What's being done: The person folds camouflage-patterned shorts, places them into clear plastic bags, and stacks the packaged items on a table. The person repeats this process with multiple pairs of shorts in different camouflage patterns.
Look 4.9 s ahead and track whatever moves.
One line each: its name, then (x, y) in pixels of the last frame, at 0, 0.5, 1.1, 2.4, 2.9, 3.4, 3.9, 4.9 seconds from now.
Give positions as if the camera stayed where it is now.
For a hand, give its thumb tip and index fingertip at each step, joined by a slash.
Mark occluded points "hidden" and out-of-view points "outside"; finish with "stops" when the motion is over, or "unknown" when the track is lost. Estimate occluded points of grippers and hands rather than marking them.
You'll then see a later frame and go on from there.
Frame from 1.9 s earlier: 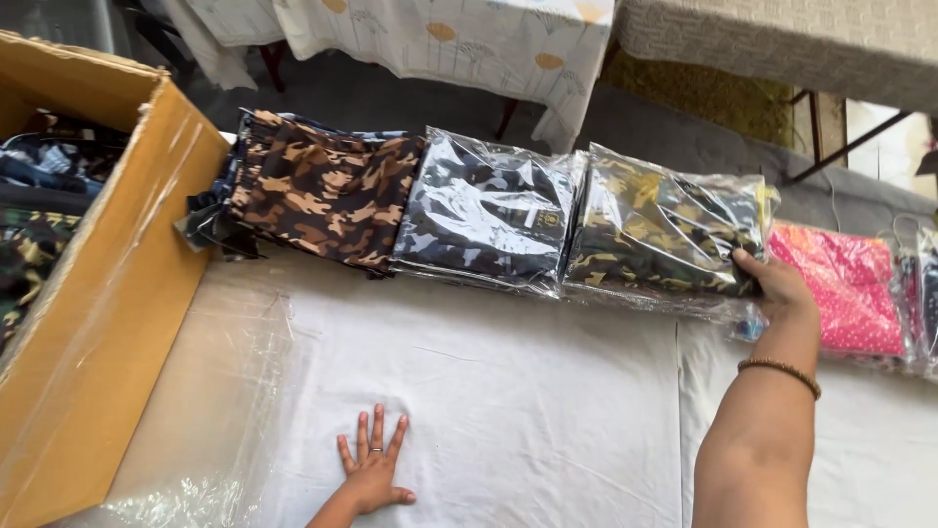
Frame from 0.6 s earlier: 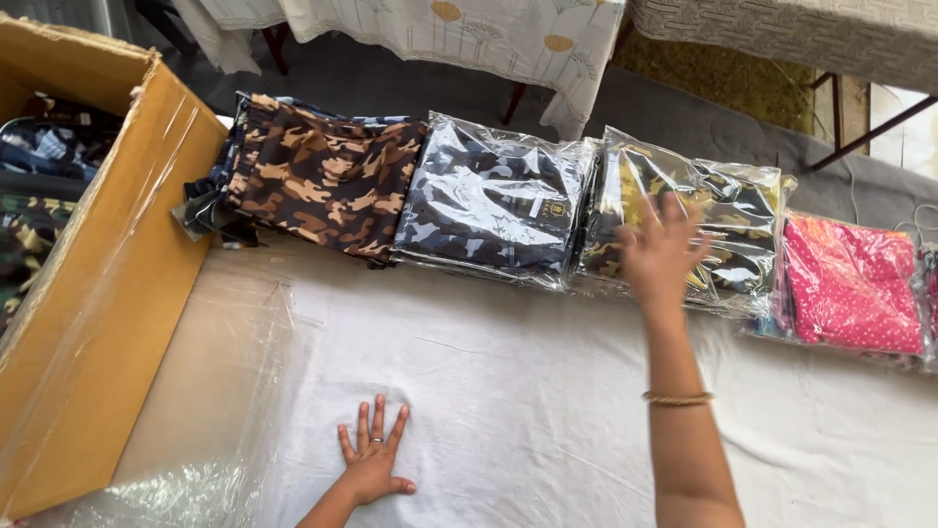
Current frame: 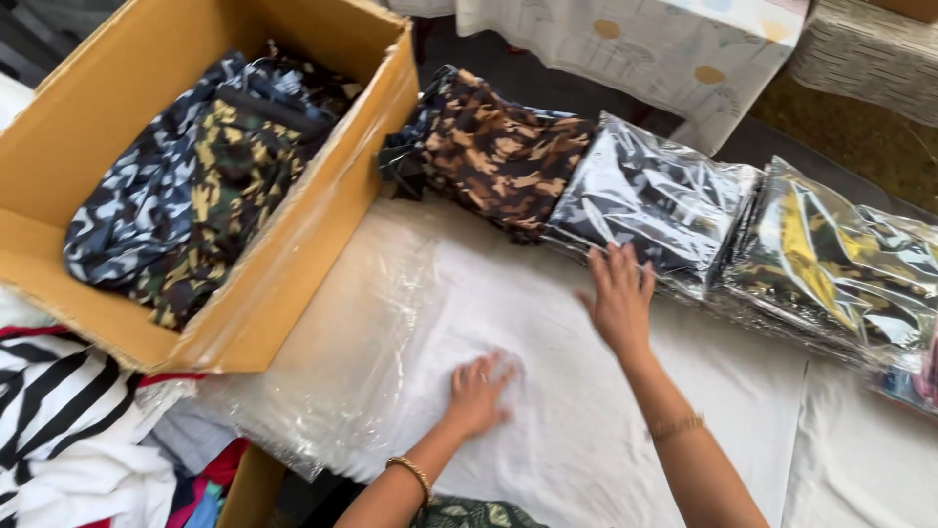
clear plastic bag: hidden hidden (551, 428) (526, 353) (532, 359) (534, 365) (594, 358) (540, 349)
left hand: (507, 410)/(504, 361) (489, 386)/(479, 343) (477, 347)/(497, 334) (534, 395)/(555, 384) (511, 420)/(526, 409) (530, 410)/(545, 392) (568, 478)/(593, 470) (516, 432)/(537, 411)
right hand: (574, 290)/(591, 250) (527, 444)/(531, 427) (558, 456)/(587, 414) (494, 490)/(506, 449) (509, 465)/(528, 433) (531, 450)/(543, 424) (553, 344)/(575, 317) (558, 257)/(564, 244)

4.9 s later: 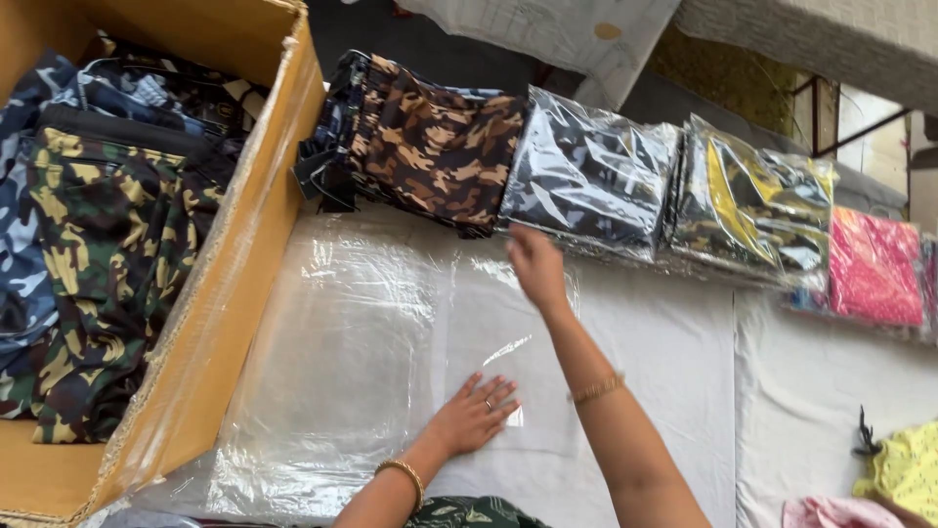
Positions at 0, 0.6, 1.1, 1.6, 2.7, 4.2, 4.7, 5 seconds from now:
brown camouflage shorts: (437, 147) (443, 143) (438, 144) (444, 166) (548, 405) (543, 391) (549, 403) (545, 407)
left hand: (502, 425)/(517, 399) (502, 422)/(514, 399) (500, 421)/(514, 397) (497, 420)/(511, 397) (482, 401)/(463, 376) (476, 388)/(459, 374) (469, 398)/(467, 378) (470, 385)/(467, 378)
right hand: (510, 244)/(513, 228) (483, 166)/(496, 172) (471, 173)/(485, 168) (491, 201)/(491, 187) (606, 316)/(621, 297) (588, 342)/(582, 338) (496, 399)/(503, 379) (495, 420)/(503, 391)

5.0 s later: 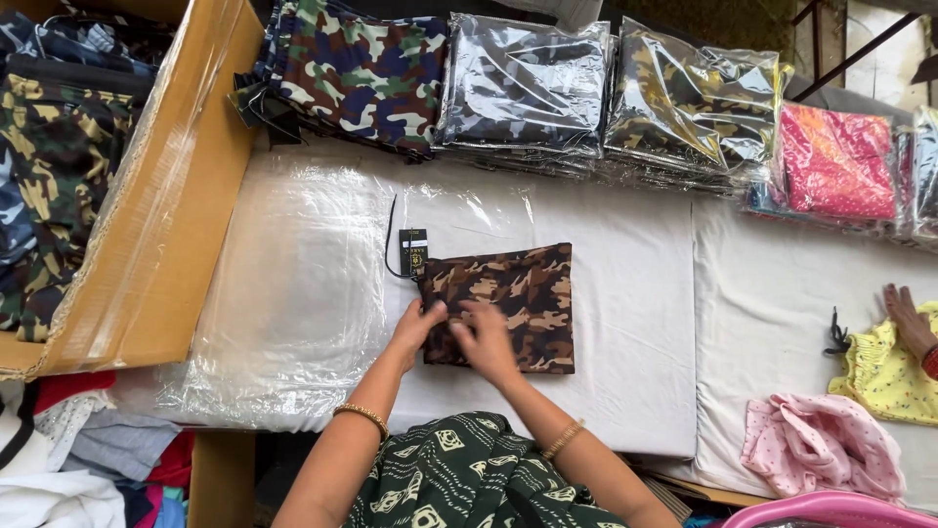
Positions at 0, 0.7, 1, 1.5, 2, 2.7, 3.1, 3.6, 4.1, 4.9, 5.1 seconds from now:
brown camouflage shorts: (501, 309) (513, 278) (519, 276) (522, 274) (521, 274) (519, 274) (518, 271) (518, 272) (526, 276) (545, 279) (547, 281)
left hand: (436, 302)/(437, 299) (423, 329)/(428, 310) (424, 340)/(424, 331) (412, 341)/(413, 330) (448, 387)/(445, 363) (497, 347)/(495, 351) (482, 334)/(486, 331) (443, 362)/(448, 352) (425, 324)/(445, 290) (448, 331)/(453, 305) (497, 313)/(501, 301)
right hand: (456, 327)/(466, 302) (554, 290)/(555, 279) (467, 359)/(472, 332) (490, 321)/(492, 313) (490, 319)/(493, 310) (490, 323)/(491, 315) (490, 327)/(492, 317) (482, 346)/(480, 317) (470, 352)/(471, 324) (513, 355)/(497, 327) (539, 327)/(533, 309)

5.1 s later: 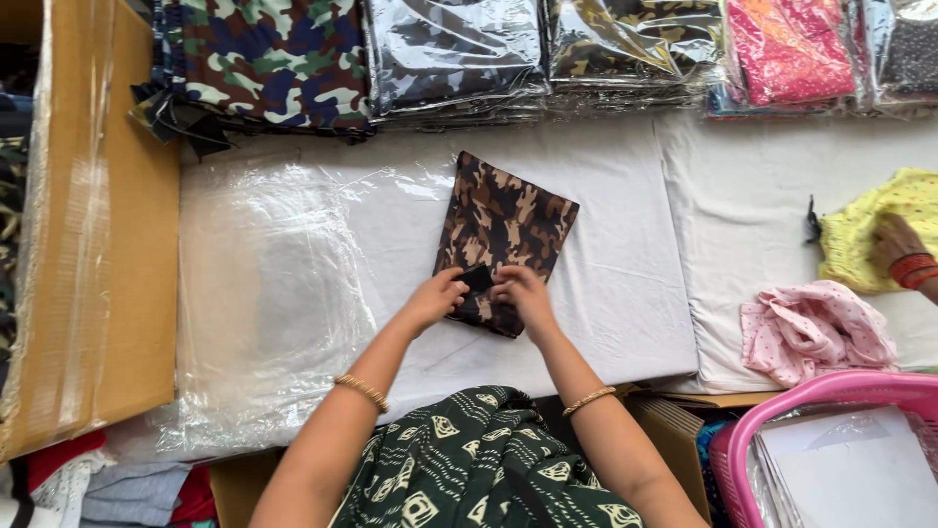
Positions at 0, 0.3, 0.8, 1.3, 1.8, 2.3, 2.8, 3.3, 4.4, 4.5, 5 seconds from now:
brown camouflage shorts: (503, 242) (501, 243) (490, 255) (471, 253) (537, 263) (478, 344) (458, 286) (452, 249) (451, 266) (447, 266) (439, 249)
clear plastic bag: (407, 227) (407, 227) (407, 227) (407, 227) (424, 237) (428, 229) (443, 227) (459, 231) (467, 262) (464, 262) (460, 253)
left hand: (459, 286)/(461, 272) (444, 286)/(439, 258) (457, 299)/(436, 281) (515, 359)/(488, 300) (437, 311)/(435, 270) (427, 279)/(431, 262) (476, 307)/(485, 287) (482, 322)/(496, 303) (430, 352)/(425, 337) stops
right hand: (505, 290)/(495, 273) (544, 277)/(557, 266) (515, 268)/(536, 248) (459, 277)/(476, 243) (539, 270)/(540, 244) (511, 347)/(478, 337) (477, 296)/(472, 286) (457, 272)/(465, 252) (448, 330)/(441, 298) (439, 327)/(435, 295) (426, 293)/(425, 260)

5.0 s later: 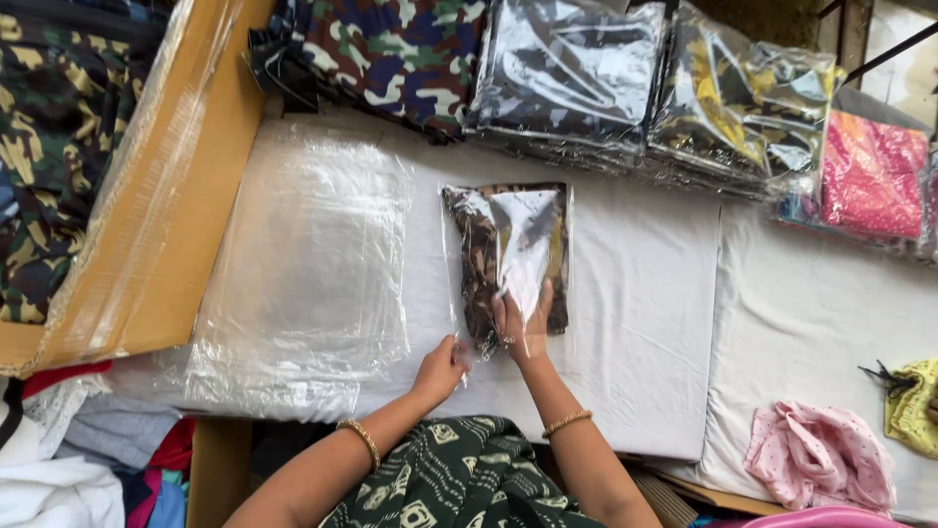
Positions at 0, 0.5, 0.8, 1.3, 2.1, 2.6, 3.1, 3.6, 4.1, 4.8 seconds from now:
left hand: (464, 362)/(461, 348) (467, 368)/(466, 352) (464, 368)/(466, 358) (478, 369)/(466, 344) (501, 352)/(529, 331) (500, 331)/(511, 312) (499, 331)/(507, 318) (509, 332)/(513, 306) (512, 320)/(513, 313) (488, 371)/(510, 343)
right hand: (485, 302)/(493, 271) (477, 327)/(485, 290) (519, 353)/(536, 314) (514, 331)/(535, 303) (533, 391)/(531, 366) (514, 365)/(523, 353) (529, 364)/(524, 342) (536, 346)/(538, 347) (535, 339)/(534, 343) (556, 358)/(551, 349)

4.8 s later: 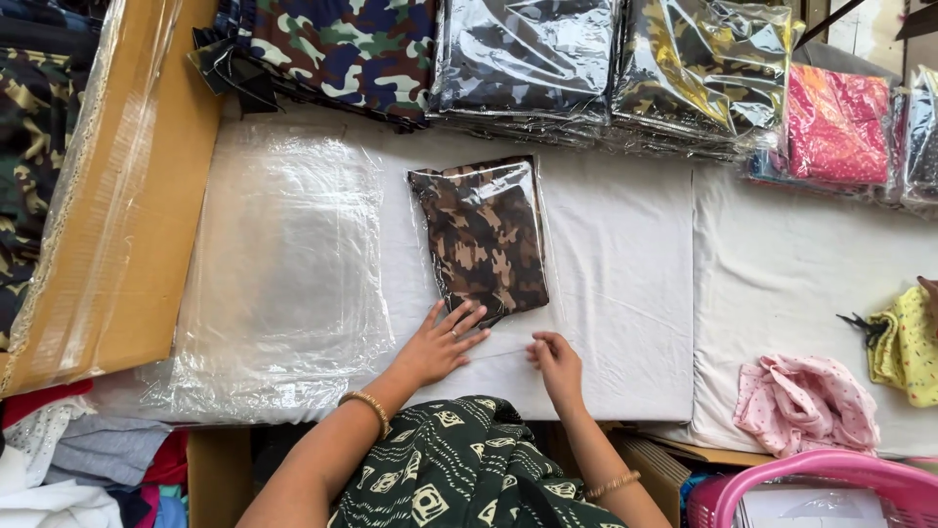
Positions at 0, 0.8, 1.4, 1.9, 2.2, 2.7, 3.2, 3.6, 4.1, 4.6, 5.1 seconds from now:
brown camouflage shorts: (482, 241) (476, 244) (472, 247) (468, 242) (470, 243) (468, 246) (572, 16) (556, 43) stops
clear plastic bag: (484, 251) (476, 254) (472, 249) (468, 243) (470, 244) (468, 248) (574, 12) (556, 41) stops
left hand: (470, 360)/(489, 331) (444, 355)/(448, 344) (407, 311)/(406, 317) (404, 300)/(403, 298) (406, 301)/(405, 297) (422, 287)/(421, 296) (464, 261)/(463, 257) (499, 105)/(493, 78) (546, 58)/(534, 9) (552, 28)/outside (543, 35)/outside
right hand: (537, 341)/(531, 332) (568, 345)/(539, 316) (519, 311)/(517, 310) (516, 290)/(522, 285) (459, 332)/(452, 306) (490, 318)/(483, 295) (650, 59)/(645, 43) (616, 67)/(617, 71) (616, 64)/(653, 24) (592, 30)/outside (585, 26)/outside

